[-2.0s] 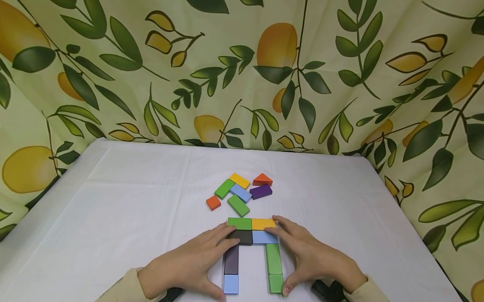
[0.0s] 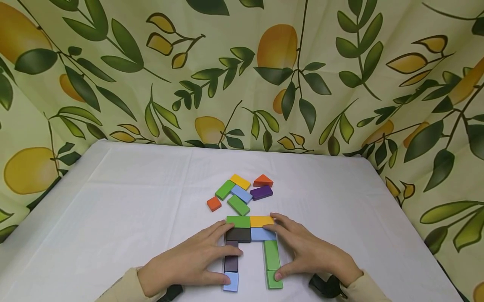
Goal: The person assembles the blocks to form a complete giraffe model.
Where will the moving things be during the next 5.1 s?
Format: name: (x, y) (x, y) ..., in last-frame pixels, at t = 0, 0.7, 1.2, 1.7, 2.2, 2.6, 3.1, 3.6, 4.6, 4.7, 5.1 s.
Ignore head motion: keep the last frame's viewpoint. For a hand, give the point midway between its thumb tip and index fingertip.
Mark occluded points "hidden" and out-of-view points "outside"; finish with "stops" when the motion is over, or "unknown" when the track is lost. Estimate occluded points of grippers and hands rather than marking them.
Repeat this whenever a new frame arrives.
purple rectangular block: (262, 193) (262, 193) (262, 193) (262, 193) (262, 193) (262, 193) (262, 193) (261, 193) (281, 201) (283, 203) (285, 208)
left hand: (239, 273) (239, 282) (238, 283) (239, 259) (238, 255) (245, 257) (243, 262) stops
right hand: (269, 253) (269, 253) (269, 254) (269, 253) (268, 248) (270, 236) (263, 207) (259, 197) (280, 204) (281, 206) (283, 211)

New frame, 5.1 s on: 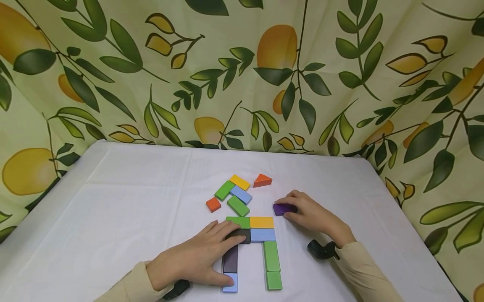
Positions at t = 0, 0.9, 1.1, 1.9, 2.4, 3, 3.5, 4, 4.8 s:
purple rectangular block: (284, 209) (285, 212) (285, 212) (281, 219) stops
right hand: (283, 212) (284, 219) (283, 218) (280, 225) stops

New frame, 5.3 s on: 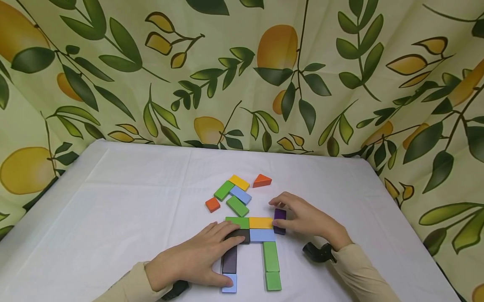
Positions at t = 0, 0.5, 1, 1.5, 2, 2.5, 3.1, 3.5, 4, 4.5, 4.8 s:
green rectangular block: (237, 206) (237, 206) (237, 206) (236, 205) (242, 203) (242, 203) (248, 200) (260, 195) (270, 192) (278, 192) (280, 192)
right hand: (273, 217) (257, 209) (242, 208) (236, 209) (244, 206) (244, 206) (250, 203) (260, 198) (270, 195) (278, 192) (281, 193)

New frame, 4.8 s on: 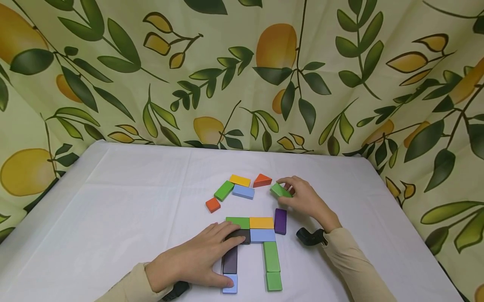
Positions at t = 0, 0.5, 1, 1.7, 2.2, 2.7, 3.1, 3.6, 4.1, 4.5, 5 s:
right hand: (281, 192) (279, 194) (282, 193) (282, 195) (281, 197) (281, 196) (278, 198) (277, 207) (280, 201) (274, 196) (259, 195)

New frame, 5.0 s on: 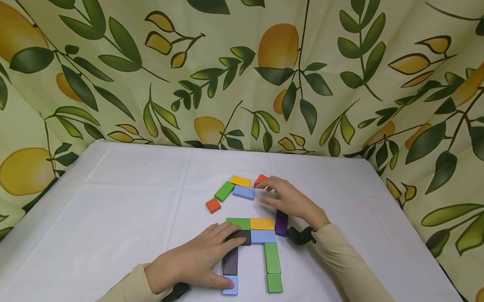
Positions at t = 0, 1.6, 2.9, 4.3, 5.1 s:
light blue rectangular block: (244, 193) (246, 195) (262, 190) (278, 182) (285, 180)
right hand: (259, 195) (247, 199) (262, 192) (280, 182) (287, 180)

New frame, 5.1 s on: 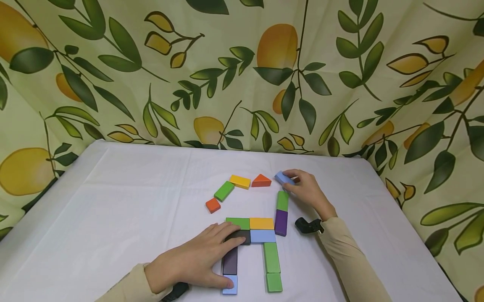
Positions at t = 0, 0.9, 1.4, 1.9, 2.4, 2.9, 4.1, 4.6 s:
right hand: (287, 180) (288, 179) (286, 181) (286, 182) (284, 184) (282, 189) (286, 187) (280, 182)

